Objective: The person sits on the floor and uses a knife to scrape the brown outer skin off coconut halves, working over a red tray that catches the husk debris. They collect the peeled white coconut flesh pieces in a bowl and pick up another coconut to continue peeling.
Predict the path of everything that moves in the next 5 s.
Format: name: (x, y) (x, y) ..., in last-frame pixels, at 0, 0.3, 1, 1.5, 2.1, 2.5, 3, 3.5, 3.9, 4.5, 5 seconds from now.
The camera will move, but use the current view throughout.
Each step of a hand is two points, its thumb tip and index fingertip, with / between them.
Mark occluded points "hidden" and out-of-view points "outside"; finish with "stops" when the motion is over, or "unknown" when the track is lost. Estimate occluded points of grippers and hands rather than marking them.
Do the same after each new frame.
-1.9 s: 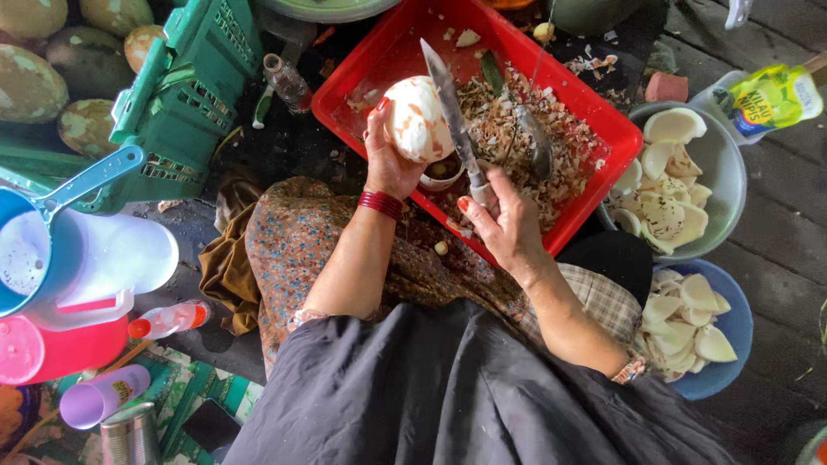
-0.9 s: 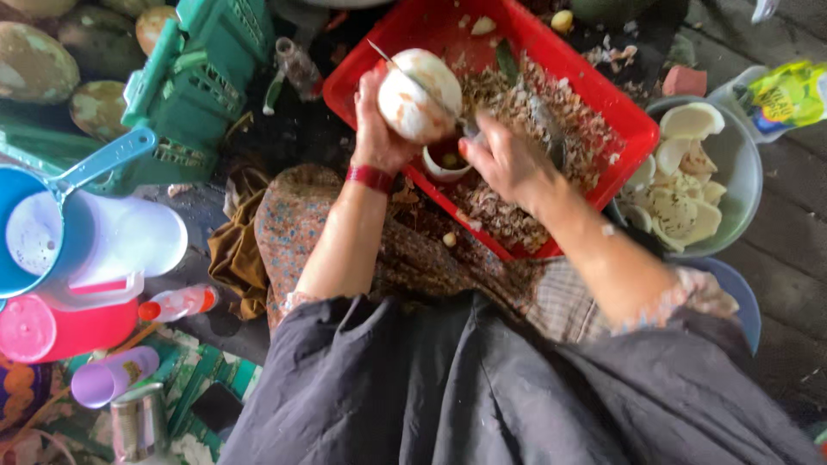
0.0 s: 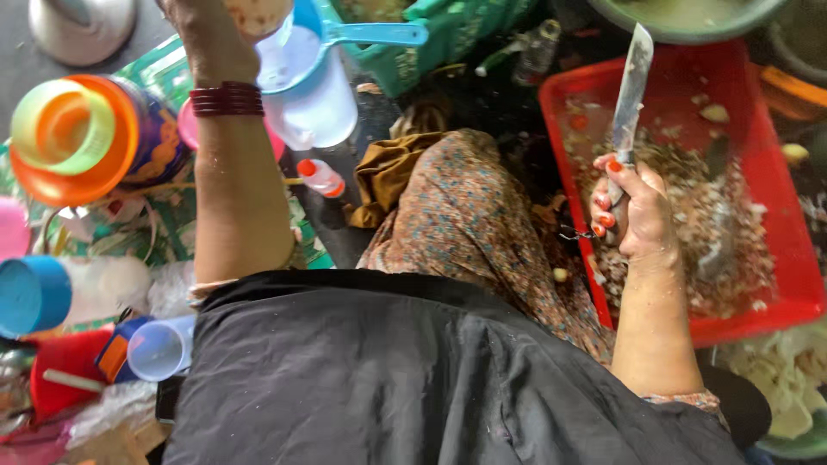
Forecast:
large kitchen knife: (625, 123) (590, 91) (641, 101) outside (678, 148) (746, 180) hidden hidden hidden hidden hidden
peeled white coconut: hidden hidden hidden (665, 120) (645, 144) (635, 139) (694, 190) (662, 188) (710, 203) (602, 148) outside
white coconut half: hidden hidden hidden hidden hidden hidden hidden (815, 267) (740, 223) (703, 183) outside
right hand: (619, 158)/(604, 159) (589, 143)/(580, 141) (626, 160)/(621, 149) (743, 257)/(725, 245) (658, 218)/(665, 215) (689, 220)/(705, 214) (649, 245)/(745, 184) outside/(816, 215) (726, 251)/(723, 218) (709, 152)/(713, 128) outside

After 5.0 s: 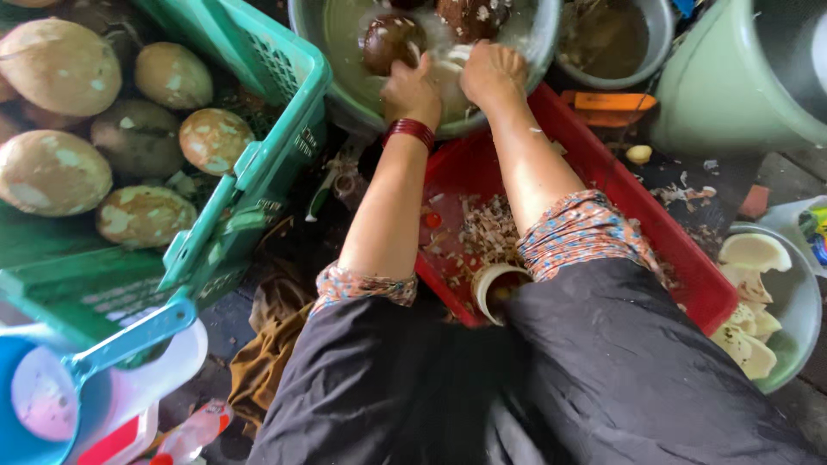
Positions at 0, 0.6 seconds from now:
peeled white coconut: (421, 59) (408, 75)
white coconut half: (459, 58) (503, 71)
left hand: (431, 61)/(413, 64) (397, 75)/(374, 43)
right hand: (477, 68)/(487, 43) (521, 80)/(532, 41)

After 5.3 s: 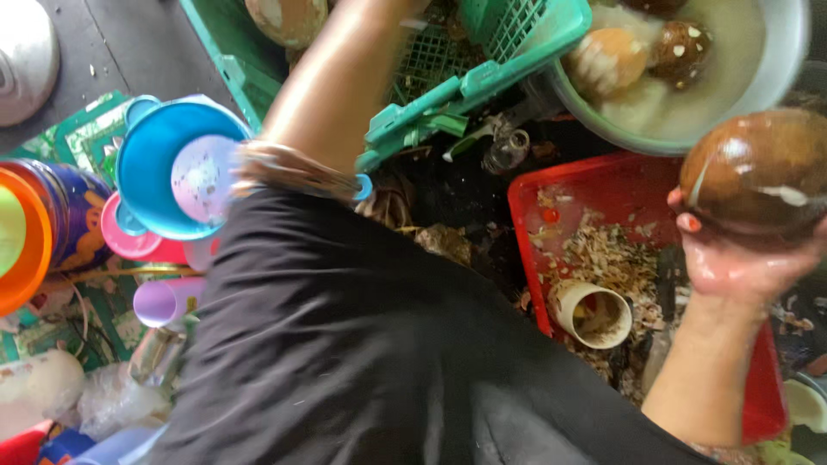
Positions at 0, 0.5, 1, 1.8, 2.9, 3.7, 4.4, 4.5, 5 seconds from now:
brown-skinned coconut: (759, 174) (725, 225) (808, 355) (642, 401) (624, 403) (633, 402) (635, 396) stops
dark-handled peeler: hidden hidden hidden outside (617, 393) (703, 430) (653, 409) stops
dark grey-brown coconut: hidden (353, 28) (538, 18) hidden hidden hidden hidden hidden hidden
right hand: outside/(748, 183) (801, 279)/(740, 223) outside/(789, 327) (693, 426)/(699, 395) (609, 404)/(628, 382) (669, 420)/(659, 392) (637, 410)/(643, 395) (639, 412)/(648, 388) (656, 405)/(674, 385)

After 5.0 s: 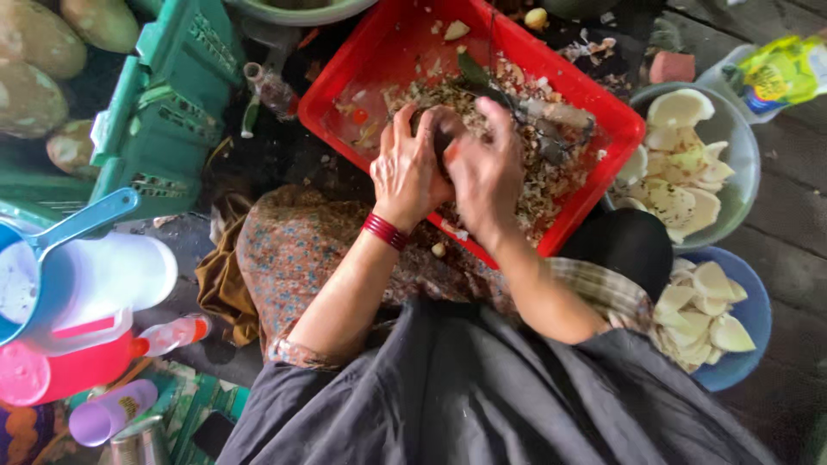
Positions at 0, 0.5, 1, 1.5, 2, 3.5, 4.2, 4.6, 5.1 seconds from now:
dark-handled peeler: (443, 134) (434, 133) (462, 108) (419, 138) (418, 139) (431, 140) (473, 102) (444, 134) (457, 90)
left hand: (456, 168)/(442, 102) (457, 160)/(434, 90) (457, 181)/(442, 109) (459, 172)/(448, 102) (458, 158)/(432, 89) (462, 180)/(448, 107) (463, 186)/(452, 114) (461, 171)/(458, 108) (468, 185)/(450, 109)
right hand: (468, 134)/(468, 109) (477, 139)/(475, 116) (473, 133)/(465, 124) (459, 146)/(458, 131) (450, 142)/(451, 124) (455, 151)/(453, 129) (475, 134)/(466, 123) (466, 137)/(464, 114) (466, 122)/(460, 114)

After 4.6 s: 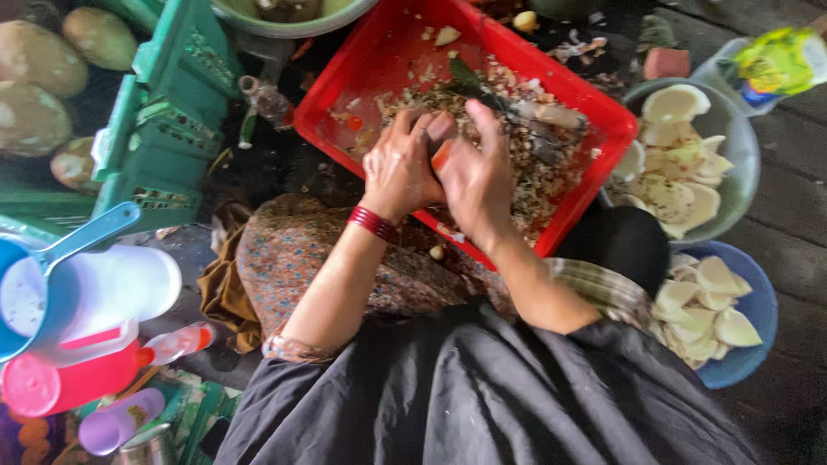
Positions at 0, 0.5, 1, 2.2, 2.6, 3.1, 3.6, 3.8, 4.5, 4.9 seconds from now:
brown-skinned coconut: (434, 145) (438, 149) (441, 162) (433, 137) (442, 143) (430, 143) (439, 141) (437, 142) (447, 151) (444, 147)
dark-handled peeler: (434, 139) (446, 94) (471, 109) (452, 90) (460, 96) (417, 146) (417, 147) (464, 112) (479, 97) (460, 104)
left hand: (454, 175)/(447, 114) (460, 189)/(439, 115) (443, 204)/(443, 123) (454, 180)/(421, 105) (452, 183)/(428, 105) (455, 178)/(436, 109) (459, 168)/(438, 102) (456, 182)/(439, 108) (454, 191)/(440, 102) (457, 182)/(438, 106)
right hand: (457, 142)/(455, 119) (457, 126)/(452, 118) (469, 125)/(457, 123) (461, 127)/(456, 112) (461, 120)/(452, 112) (448, 144)/(445, 133) (444, 146)/(444, 126) (455, 136)/(452, 120) (476, 120)/(465, 116) (472, 118)/(465, 121)

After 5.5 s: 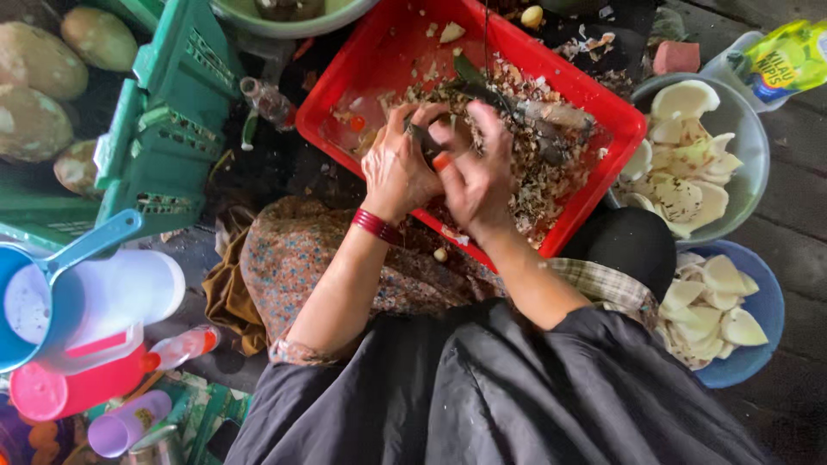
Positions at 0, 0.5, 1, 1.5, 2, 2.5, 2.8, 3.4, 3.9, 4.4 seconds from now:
dark-handled peeler: (425, 141) (461, 97) (424, 140) (481, 88) (432, 136) (471, 107) (478, 98) (486, 88) (443, 135) (478, 109)
left hand: (463, 168)/(441, 105) (459, 174)/(447, 111) (463, 183)/(441, 108) (469, 173)/(436, 101) (462, 162)/(435, 104) (464, 161)/(438, 105) (467, 176)/(436, 110) (457, 141)/(434, 89) (466, 149)/(447, 91) (467, 162)/(447, 105)
right hand: (456, 145)/(452, 122) (459, 119)/(453, 109) (456, 141)/(451, 125) (480, 117)/(472, 101) (449, 138)/(445, 115) (458, 123)/(460, 104) (470, 119)/(465, 122) (489, 126)/(481, 106) (477, 131)/(475, 118) (471, 120)/(464, 113)

